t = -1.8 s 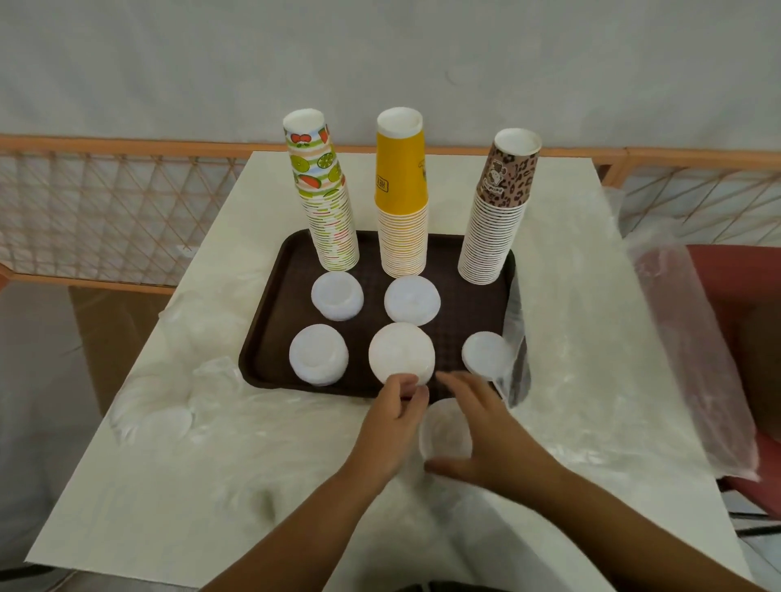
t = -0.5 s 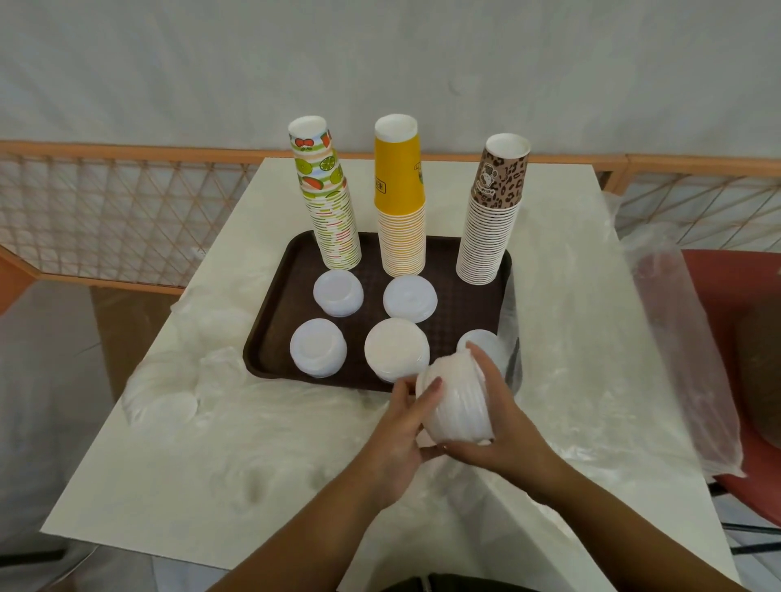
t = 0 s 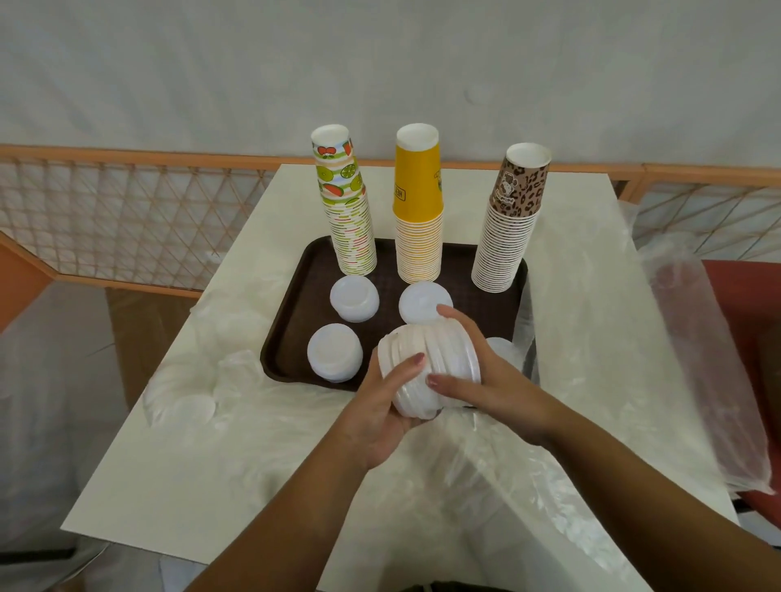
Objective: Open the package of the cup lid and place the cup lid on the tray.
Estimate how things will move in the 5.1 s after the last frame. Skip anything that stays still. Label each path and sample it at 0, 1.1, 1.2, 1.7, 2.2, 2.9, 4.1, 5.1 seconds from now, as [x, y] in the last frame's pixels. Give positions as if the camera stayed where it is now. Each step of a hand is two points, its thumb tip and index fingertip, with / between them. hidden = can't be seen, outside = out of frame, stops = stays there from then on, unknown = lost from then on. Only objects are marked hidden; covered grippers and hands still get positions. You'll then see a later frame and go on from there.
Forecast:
stack of large white lids: [425, 367] [355, 317] [352, 314] [348, 317] [360, 314] [377, 314] [410, 348] [404, 351]
white plastic lids: hidden [440, 280] [429, 285] [424, 305] [415, 297] stops
left hand: [428, 358]/[418, 334] [361, 305]/[359, 293] [358, 303]/[355, 292] [357, 310]/[352, 297] [371, 296]/[367, 288] [403, 296]/[376, 282] [393, 313]/[369, 295] [372, 295]/[373, 290]
right hand: [426, 372]/[437, 307] [448, 266]/[459, 261] [439, 272]/[445, 265] [436, 288]/[440, 276] [362, 334]/[364, 281] [406, 290]/[397, 259] [442, 270]/[452, 265] [441, 290]/[444, 276]

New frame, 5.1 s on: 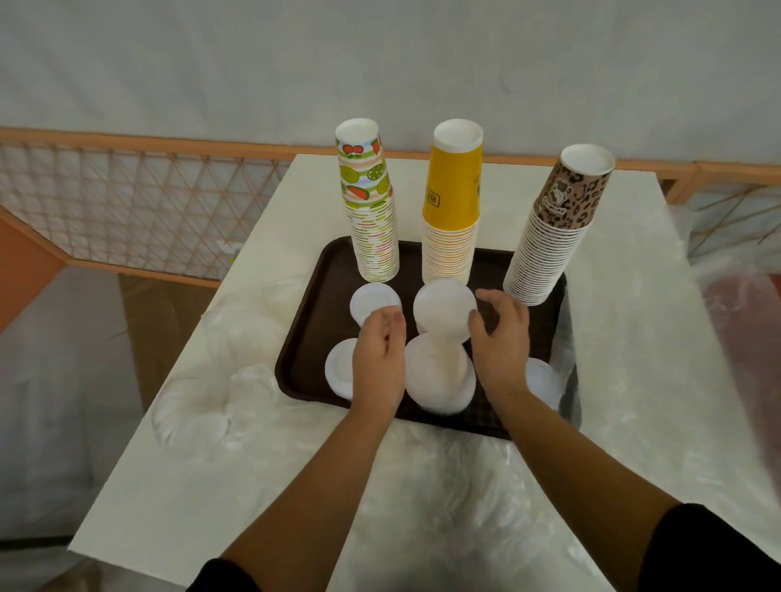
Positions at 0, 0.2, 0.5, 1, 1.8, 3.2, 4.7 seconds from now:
stack of small white lids: [192, 419] [192, 419] [192, 419] [192, 419] [209, 399] [394, 526] [396, 528]
clear plastic bag: [212, 382] [212, 382] [212, 382] [212, 382] [227, 413] [458, 470] [413, 476]
left hand: [399, 314]/[400, 306] [368, 314]/[367, 298] [248, 388]/[201, 359] [208, 414]/[195, 376] [199, 358]/[255, 343] [421, 501]/[442, 423] [371, 464]/[384, 430]
right hand: [474, 307]/[478, 291] [423, 307]/[418, 290] [302, 375]/[296, 354] [215, 428]/[221, 388] [218, 411]/[251, 322] [441, 445]/[425, 408] [438, 472]/[451, 441]

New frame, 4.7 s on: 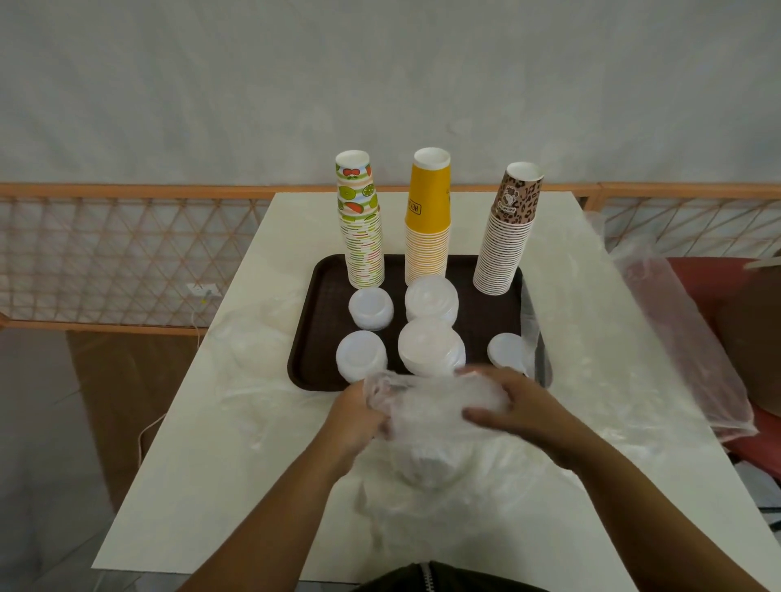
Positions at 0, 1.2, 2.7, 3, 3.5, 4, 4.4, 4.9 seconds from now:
stack of small white lids: [427, 458] [432, 458] [435, 415] [441, 431] [439, 449] [434, 438] [426, 437] [412, 419]
clear plastic bag: [432, 421] [440, 434] [441, 448] [442, 453] [438, 474] [441, 474] [438, 472] [428, 472]
left hand: [396, 418]/[402, 391] [417, 432]/[395, 390] [422, 417]/[421, 382] [416, 405]/[414, 411] [394, 418]/[399, 408] [454, 439]/[421, 400] [414, 408]/[400, 392] [431, 414]/[384, 393]
right hand: [455, 403]/[459, 386] [483, 395]/[470, 390] [485, 402]/[477, 403] [466, 410]/[464, 406] [482, 434]/[480, 420] [456, 426]/[469, 414] [454, 423]/[452, 413] [429, 446]/[430, 399]

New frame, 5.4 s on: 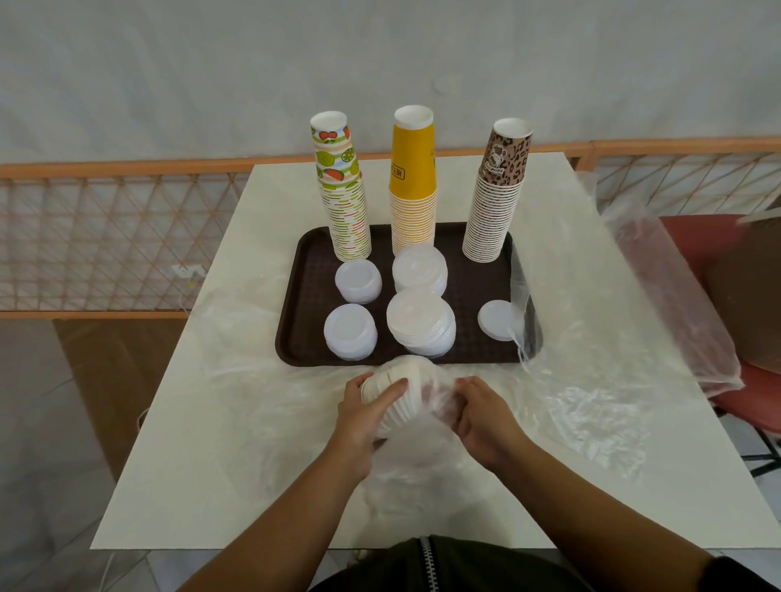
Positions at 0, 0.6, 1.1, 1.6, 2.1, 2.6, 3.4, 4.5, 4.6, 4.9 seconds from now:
stack of small white lids: [398, 391] [387, 390] [386, 391] [391, 391] [380, 375] [389, 388] [394, 395] [407, 364] [410, 342] [432, 287]
clear plastic bag: [430, 437] [420, 452] [426, 455] [432, 458] stops
small white plastic lids: hidden hidden [429, 487] [429, 487] [434, 496] [439, 487] [484, 380] [489, 324] stops
left hand: [406, 375]/[375, 369] [381, 385]/[369, 367] [398, 377]/[373, 366] [398, 374]/[379, 364] [377, 364]/[372, 350] [388, 373]/[379, 357] [395, 381]/[389, 369] [409, 345]/[403, 327] [414, 326]/[402, 305] [462, 293]/[429, 235]
right hand: [452, 382]/[447, 388] [462, 396]/[469, 403] [380, 437]/[392, 362] [437, 388]/[433, 351] [449, 506]/[411, 488] [447, 535]/[413, 505] [481, 376]/[486, 351] [499, 298]/[494, 282] [480, 278]/[482, 260] [449, 260]/[450, 240]

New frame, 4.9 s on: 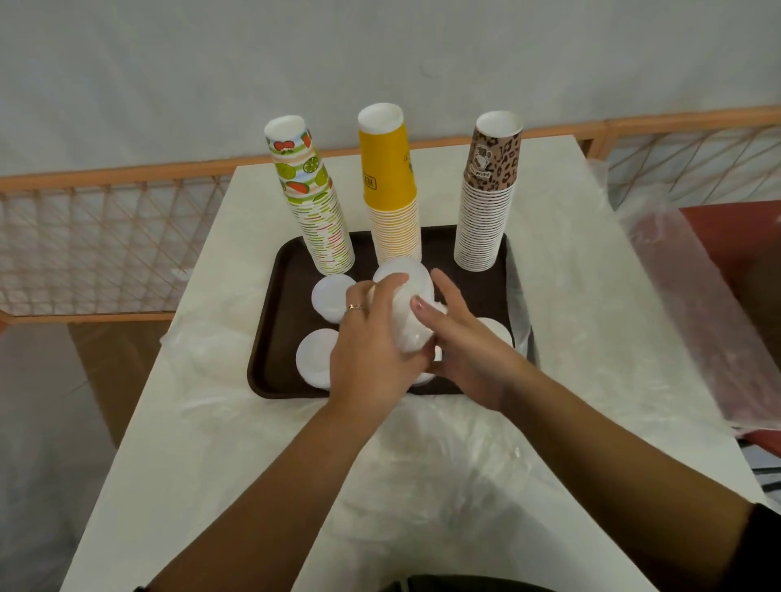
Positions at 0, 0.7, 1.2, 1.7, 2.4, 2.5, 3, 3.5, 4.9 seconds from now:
stack of small white lids: [405, 317] [463, 266] [471, 279] [473, 268] [488, 340] [485, 340] stops
clear plastic bag: [415, 476] [415, 476] [415, 476] [415, 476] [415, 476] [415, 476] [377, 423] [348, 397] [418, 467]
left hand: [437, 328]/[396, 262] [485, 272]/[455, 225] [498, 290]/[462, 248] [499, 280]/[464, 230] [510, 356]/[487, 290] [496, 349]/[481, 302] [452, 482]/[417, 396] [294, 370]/[309, 385] [324, 468]/[337, 427]
right hand: [410, 302]/[423, 265] [481, 242]/[461, 253] [492, 257]/[480, 275] [508, 254]/[493, 262] [512, 287]/[514, 275] [497, 312]/[499, 287] [416, 429]/[417, 421] [320, 431]/[327, 428] [395, 425]/[401, 413]

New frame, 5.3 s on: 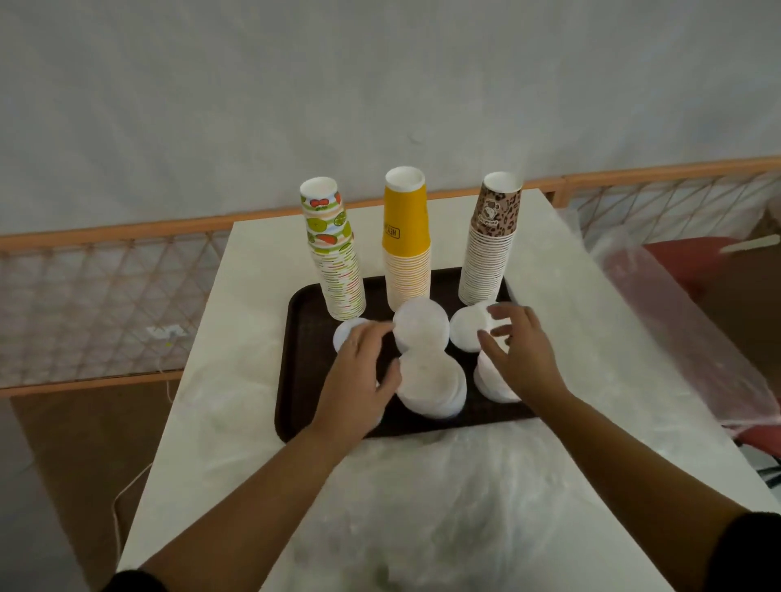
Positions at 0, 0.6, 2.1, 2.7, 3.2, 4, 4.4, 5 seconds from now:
stack of yellow paper cups: [406, 240] [403, 239] [262, 214] [303, 240] [318, 254] stops
stack of fruit-print paper cups: [333, 250] [333, 250] [333, 250] [372, 241] [408, 238] stops
left hand: [400, 354]/[395, 319] [426, 270]/[391, 249] [318, 267]/[270, 245] [338, 286]/[301, 262] [352, 292]/[313, 268] [352, 282]/[305, 269] [422, 354]/[390, 340] [433, 372]/[407, 372]
right hand: [478, 331]/[487, 309] [412, 271]/[422, 258] [324, 266]/[359, 224] [356, 270]/[380, 235] [391, 269]/[414, 234] [405, 275]/[445, 245] [421, 357]/[459, 327] [433, 378]/[450, 356]

